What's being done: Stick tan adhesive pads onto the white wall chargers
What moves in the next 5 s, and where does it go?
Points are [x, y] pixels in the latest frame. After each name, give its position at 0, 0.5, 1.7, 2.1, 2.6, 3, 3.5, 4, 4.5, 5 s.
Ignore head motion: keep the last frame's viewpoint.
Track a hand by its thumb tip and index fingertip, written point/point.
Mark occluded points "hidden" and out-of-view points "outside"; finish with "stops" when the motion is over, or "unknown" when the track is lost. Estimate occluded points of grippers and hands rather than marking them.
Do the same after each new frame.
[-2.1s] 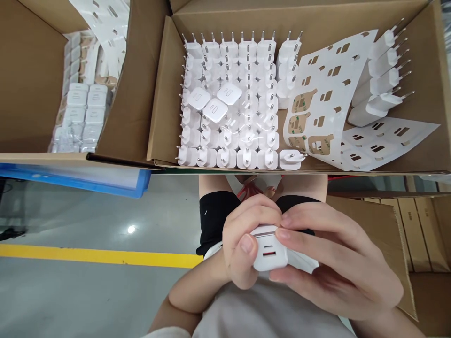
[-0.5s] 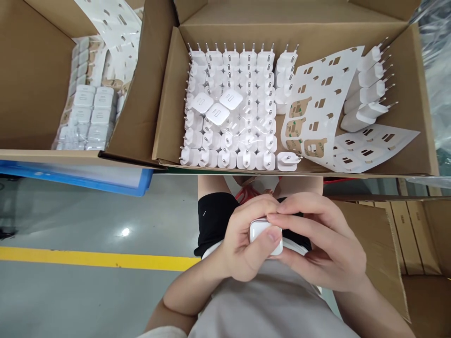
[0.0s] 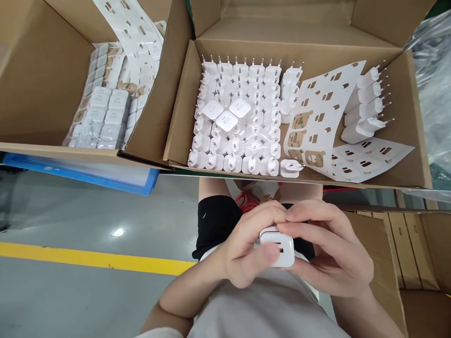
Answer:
white wall charger: [277, 248] [279, 244] [294, 243] [284, 243] [278, 246] [268, 240] [403, 124] [349, 135] [349, 138] hidden
white backing sheet of adhesive pads: [317, 127] [317, 127] [317, 127] [317, 127] [317, 127] [317, 127] [317, 127] [319, 93] [310, 63] [360, 106]
left hand: [293, 254]/[290, 243] [277, 215]/[287, 240] [292, 220]/[306, 240] [295, 236]/[300, 233] [279, 235]/[281, 238] [238, 210]/[267, 214] [280, 214]/[299, 186] [305, 148]/[304, 166] [305, 131]/[307, 151] [335, 92]/[378, 75]
right hand: [281, 247]/[275, 226] [286, 262]/[277, 243] [305, 271]/[311, 230] [291, 250]/[287, 217] [278, 258]/[270, 229] [268, 252]/[268, 212] [390, 136]/[392, 109] [363, 134]/[344, 136] [358, 133]/[348, 137] [349, 135]/[337, 125]

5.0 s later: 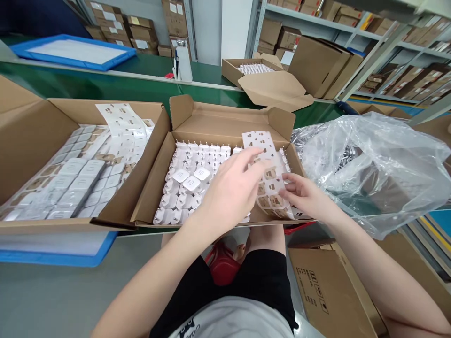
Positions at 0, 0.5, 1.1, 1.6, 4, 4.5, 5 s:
white wall charger: [243, 217] [243, 217] [243, 217] [243, 208] hidden hidden [222, 263]
white backing sheet of adhesive pads: [270, 178] [273, 177] [254, 193] stops
left hand: [251, 176]/[268, 167] [178, 227]/[191, 221] [126, 250]/[142, 242] [168, 256]/[180, 251] unknown
right hand: [276, 191]/[271, 184] [288, 184]/[284, 165] [241, 203]/[237, 206] [246, 208]/[244, 210] [333, 151]/[338, 154] [316, 152]/[321, 146] [345, 143]/[335, 144]

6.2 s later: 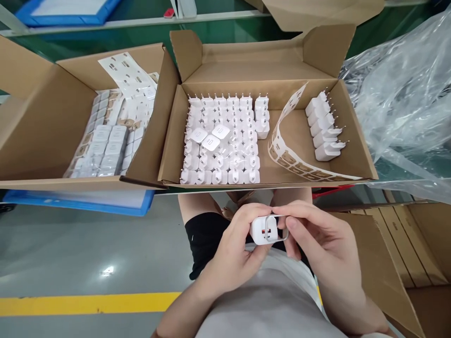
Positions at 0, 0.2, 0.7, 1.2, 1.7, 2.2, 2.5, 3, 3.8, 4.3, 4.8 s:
white wall charger: [264, 230] [264, 230] [262, 228] [265, 234] [269, 242] [272, 242] [275, 239] [273, 241] [276, 223] [259, 217] [293, 119]
white backing sheet of adhesive pads: [280, 150] [280, 150] [280, 150] [280, 150] [280, 150] [280, 150] [280, 150] [280, 150] [280, 150] [280, 150] [295, 159]
silver trim ring: [276, 228] [273, 232] [268, 230] [266, 234] [269, 243] [272, 243] [275, 240] [273, 242] [276, 223] [257, 220] [299, 121]
left hand: [267, 236]/[273, 215] [262, 235]/[274, 215] [256, 236]/[269, 227] [266, 247]/[261, 229] [277, 266]/[265, 247] [280, 270]/[260, 237] [282, 267]/[268, 233] [267, 275]/[262, 230] [260, 234]/[270, 207] [243, 209]/[269, 206] [316, 105]/[293, 119]
right hand: [287, 220]/[276, 215] [281, 223]/[265, 212] [282, 226]/[262, 209] [271, 241]/[260, 213] [262, 272]/[265, 234] [274, 271]/[266, 223] [279, 266]/[274, 222] [279, 258]/[277, 224] [285, 241]/[285, 209] [292, 207]/[285, 175] [312, 147]/[302, 146]

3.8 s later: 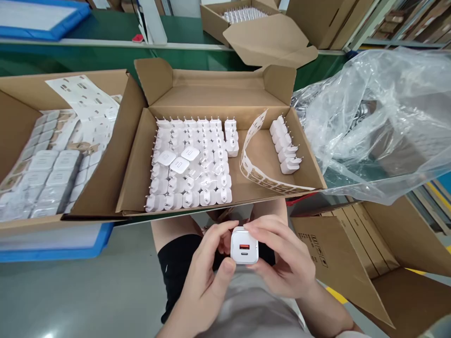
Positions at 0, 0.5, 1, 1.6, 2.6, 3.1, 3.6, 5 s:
white wall charger: [245, 246] [230, 242] [251, 148] [260, 148] [258, 143] [253, 143] [233, 216] [234, 237]
white backing sheet of adhesive pads: [249, 169] [249, 169] [262, 178] [261, 179] [261, 172] [264, 170] [243, 174] [243, 174]
silver trim ring: [245, 247] [228, 245] [256, 150] [263, 149] [262, 143] [256, 145] [233, 220] [229, 244]
tan adhesive pad: hidden hidden hidden hidden [269, 174] [284, 199] [280, 217] [270, 243]
left hand: [230, 261]/[241, 229] [214, 235]/[240, 228] [265, 140]/[253, 147] [272, 130]/[262, 149] [274, 124]/[258, 146] [266, 129]/[252, 146] [225, 205]/[239, 202] [245, 242]/[242, 212]
right hand: [253, 264]/[248, 233] [258, 228]/[248, 199] [273, 168]/[265, 168] [271, 165]/[268, 169] [274, 174]/[263, 183] [295, 201]/[292, 208] [292, 228]/[292, 227] [271, 245]/[279, 233]

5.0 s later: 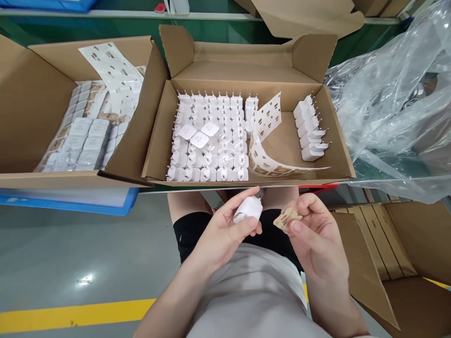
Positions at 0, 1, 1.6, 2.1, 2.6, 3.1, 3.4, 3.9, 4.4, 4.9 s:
white wall charger: [248, 211] [242, 224] [246, 221] [251, 221] [252, 222] [256, 222] [256, 223] [256, 223] stops
silver trim ring: [243, 217] [242, 224] [246, 223] [251, 222] [252, 222] [256, 223] [256, 223] [256, 224] stops
tan adhesive pad: [287, 220] [290, 215] [257, 228] [295, 216] [280, 219] [259, 228] stops
left hand: [260, 215]/[257, 190] [259, 241]/[258, 215] [229, 212]/[261, 219] [255, 218]/[263, 218] [253, 227]/[266, 219] [242, 214]/[270, 223] [244, 215]/[270, 223] [250, 223]/[270, 225] [253, 223]/[270, 224] [260, 227]/[270, 221]
right hand: [288, 222]/[296, 212] [294, 218]/[295, 219] [265, 220]/[274, 245] [296, 212]/[306, 243] [287, 217]/[292, 236] [267, 223]/[273, 240] stops

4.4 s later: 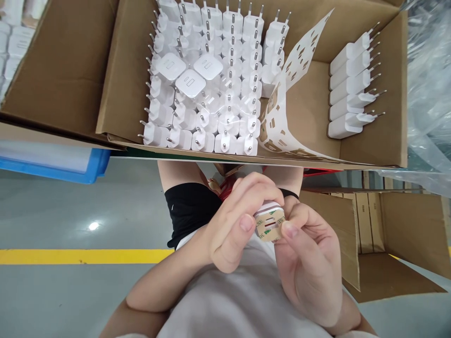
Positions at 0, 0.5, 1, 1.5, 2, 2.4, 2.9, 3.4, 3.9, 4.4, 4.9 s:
white wall charger: [269, 219] [270, 219] [270, 221] [269, 222] [269, 222] [267, 220] [264, 213] [257, 214] [237, 216] [246, 227] [257, 241]
silver trim ring: [269, 221] [270, 221] [270, 222] [269, 223] [269, 224] [267, 221] [264, 215] [257, 216] [237, 217] [246, 228] [257, 241]
tan adhesive pad: [271, 225] [271, 225] [270, 226] [270, 227] [270, 228] [267, 226] [268, 219] [262, 218] [243, 222] [244, 225] [258, 239]
left hand: [267, 224]/[282, 219] [275, 229]/[282, 215] [277, 230]/[281, 219] [275, 231]/[281, 220] [280, 233]/[281, 221] [274, 229]/[278, 217] [270, 225]/[277, 212] [260, 213]/[270, 210] [235, 206]/[256, 207] [271, 224]/[268, 217] [269, 256]/[282, 234]
right hand: [280, 221]/[286, 241] [280, 221]/[288, 242] [277, 218]/[288, 244] [276, 219]/[289, 245] [278, 218]/[289, 243] [275, 214]/[288, 247] [264, 220]/[287, 242] [262, 218]/[279, 239] [321, 209]/[298, 204] [254, 239]/[247, 202] [260, 252]/[261, 215]

